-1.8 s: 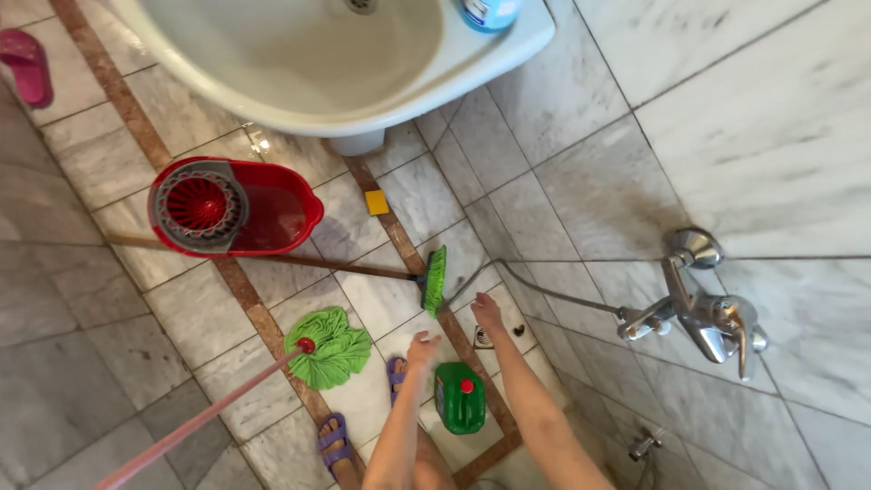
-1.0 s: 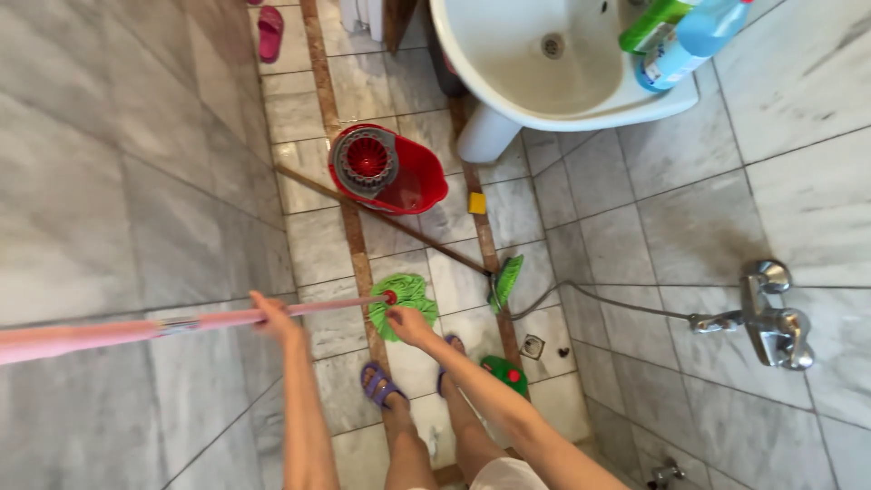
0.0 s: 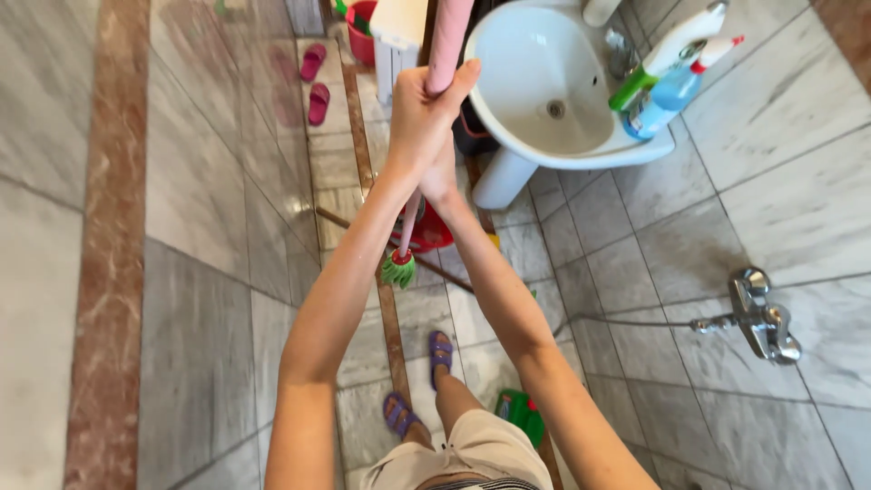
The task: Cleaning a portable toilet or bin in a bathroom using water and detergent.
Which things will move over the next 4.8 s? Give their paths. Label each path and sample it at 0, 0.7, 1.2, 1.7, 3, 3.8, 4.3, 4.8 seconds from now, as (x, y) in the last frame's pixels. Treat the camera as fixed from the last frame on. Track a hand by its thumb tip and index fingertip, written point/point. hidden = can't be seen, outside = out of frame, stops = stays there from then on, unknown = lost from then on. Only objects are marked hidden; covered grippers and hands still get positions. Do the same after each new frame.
green mop with pink handle: (414, 201) (405, 79) (384, 34) (393, 46) (326, 131) (354, 219) (358, 76) (510, 133)
left hand: (474, 66)/(445, 110) outside outside outside outside unknown
right hand: (401, 140)/(411, 114) (385, 26)/(389, 23) (372, 93)/(369, 89) (376, 101)/(376, 92) (354, 152)/(360, 157) (351, 155)/(361, 162) (376, 137)/(381, 143) (527, 40)/(532, 74)

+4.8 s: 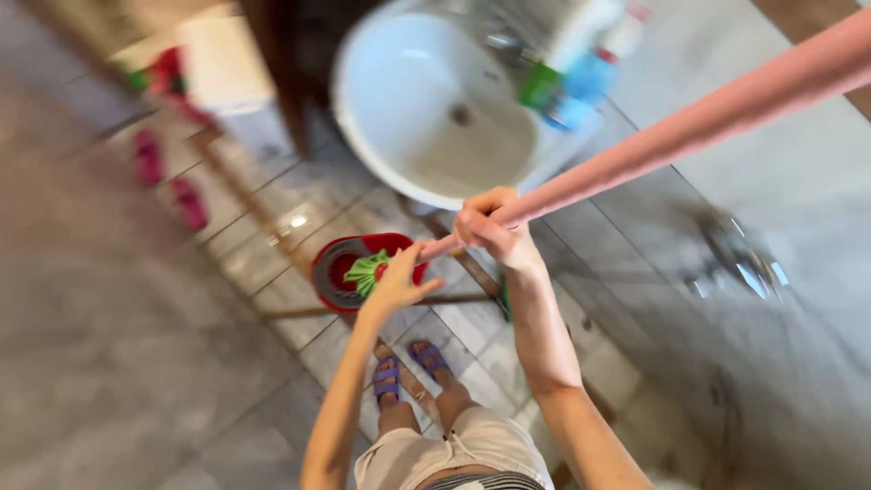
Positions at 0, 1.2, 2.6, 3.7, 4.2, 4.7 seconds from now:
green mop with pink handle: (456, 241) outside outside outside outside hidden
left hand: (432, 272)/(426, 244) outside outside outside outside (524, 464)/(510, 456)
right hand: (456, 218)/(477, 241) outside outside outside outside (583, 477)/(583, 464)

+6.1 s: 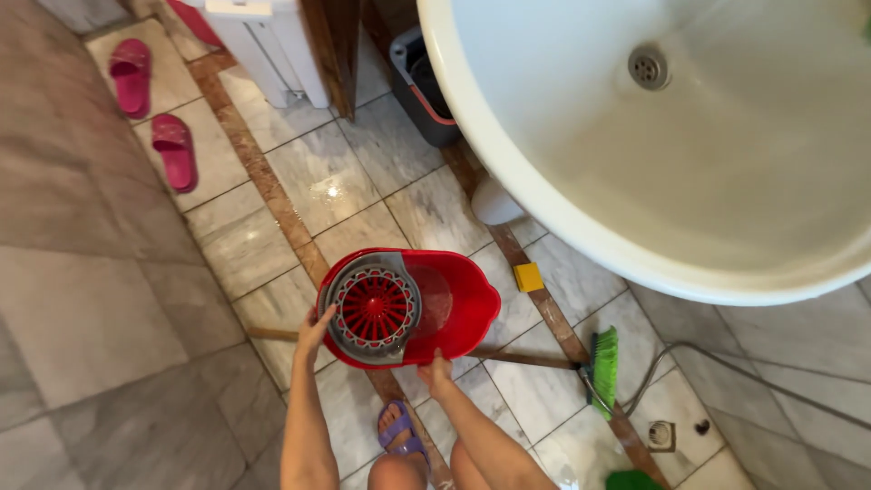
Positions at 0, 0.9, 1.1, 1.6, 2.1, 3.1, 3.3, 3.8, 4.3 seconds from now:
red mop bucket with wringer: (408, 308) (402, 341) (400, 341) (371, 329) (375, 334) (475, 419) (455, 436) (471, 437) (486, 453)
left hand: (335, 301)/(312, 304) (466, 337)/(439, 337) (501, 349)/(473, 348) (516, 357)/(495, 345) (485, 349)/(456, 352) (412, 451)/(406, 436) (389, 466)/(383, 458) (412, 462)/(393, 453) (595, 455)/(592, 449)
right hand: (433, 344)/(429, 352) (469, 389)/(454, 388) (470, 385)/(453, 384) (463, 381)/(445, 385) (466, 395)/(452, 397) outside/(609, 480) (589, 452)/(582, 446) (538, 358)/(538, 355) (588, 404)/(603, 390)

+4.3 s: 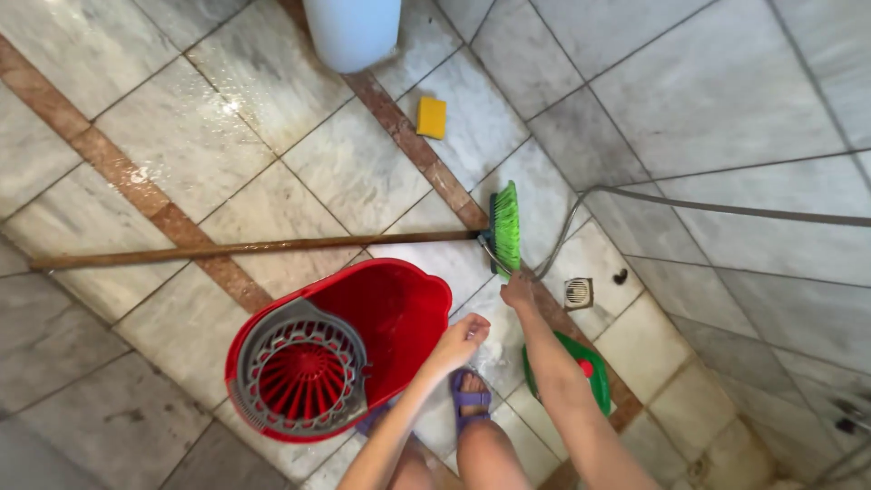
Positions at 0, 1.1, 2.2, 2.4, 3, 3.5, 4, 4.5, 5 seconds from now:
red mop bucket with wringer: (340, 348) (340, 348) (340, 348) (340, 348) (340, 348) (340, 348) (340, 348) (340, 348) (370, 340)
metal shower hose: (640, 196) (786, 329) outside outside (813, 356) (718, 365) (611, 321) (699, 304) (705, 269)
left hand: (484, 332)/(484, 327) (531, 378)/(547, 400) (855, 462)/(805, 467) (869, 476)/outside (574, 446)/(588, 445) outside outside outside (306, 405)/(279, 412)

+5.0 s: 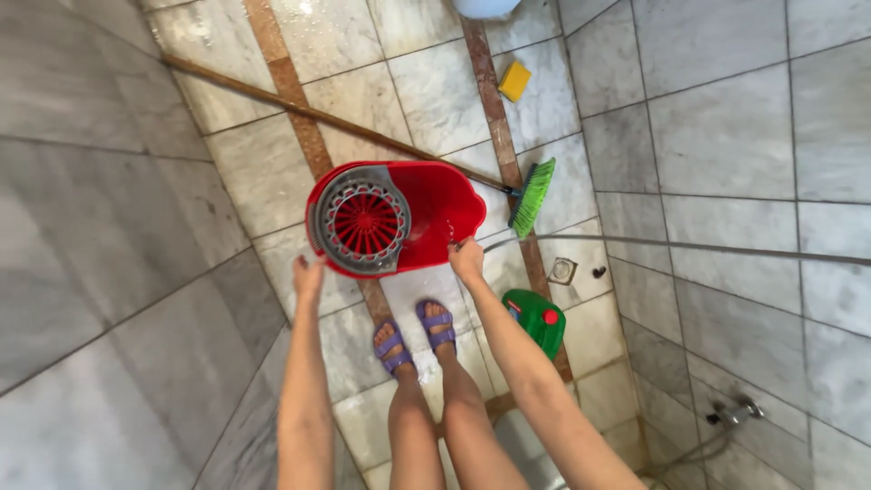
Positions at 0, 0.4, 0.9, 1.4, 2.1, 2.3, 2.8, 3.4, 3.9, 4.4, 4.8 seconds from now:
red mop bucket with wringer: (395, 218) (392, 222) (341, 212) (239, 163) outside (76, 223) (310, 288) (314, 289) (310, 288) (327, 284) (217, 196)
metal shower hose: (653, 244) (651, 217) (656, 229) (649, 246) (678, 241) (684, 259) (644, 248) (653, 243) (651, 260) (634, 211) (664, 250)
left hand: (327, 248)/(300, 248) (318, 229)/(313, 224) (360, 227)/(336, 215) (284, 300)/(259, 269) (107, 477)/(107, 489) (235, 407)/(198, 396) (337, 307)/(308, 275) (316, 301)/(278, 288) (339, 286)/(301, 278) (346, 305)/(308, 290) (278, 376)/(243, 348)
right hand: (449, 242)/(461, 243) (455, 245)/(465, 245) (444, 256)/(454, 257) (419, 244)/(417, 248) (445, 259)/(445, 276) (445, 261)/(449, 268) (429, 277)/(435, 275) (435, 296)/(438, 287) (398, 291)/(406, 277) (448, 282)/(458, 279) (457, 291)/(465, 290)

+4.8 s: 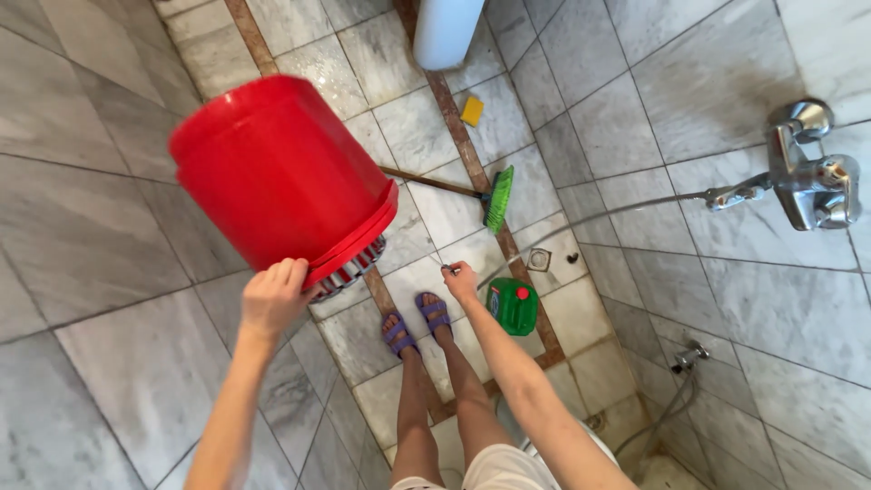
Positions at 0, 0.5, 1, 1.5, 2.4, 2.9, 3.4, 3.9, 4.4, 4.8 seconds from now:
red mop bucket with wringer: (288, 184) (229, 179) (331, 220) (382, 256) (471, 241) (538, 235) (603, 304) (598, 315) (631, 324) (650, 351)
metal shower hose: (585, 220) (585, 228) (573, 208) (576, 219) (633, 265) (619, 257) (608, 230) (661, 218) (696, 219) (676, 222)
chrome shower faucet lever: (838, 188) (838, 188) (838, 188) (838, 188) (778, 172) (739, 169) (739, 169) (739, 169) hidden hidden
left hand: (317, 282)/(300, 262) (240, 309)/(246, 311) (349, 277)/(331, 253) (395, 264)/(373, 253) (487, 255)/(468, 239) (530, 280)/(527, 250) (598, 324)/(608, 290) (584, 410)/(608, 368) (555, 398)/(577, 406) (604, 453)/(633, 438)
right hand: (441, 268)/(448, 267) (441, 261)/(449, 260) (430, 264)/(437, 260) (536, 262)/(541, 263) (807, 191)/(770, 213) (650, 303)/(653, 302) (528, 336)/(513, 333) (541, 379)/(526, 369) (528, 353)/(537, 347) (532, 384)/(531, 381)

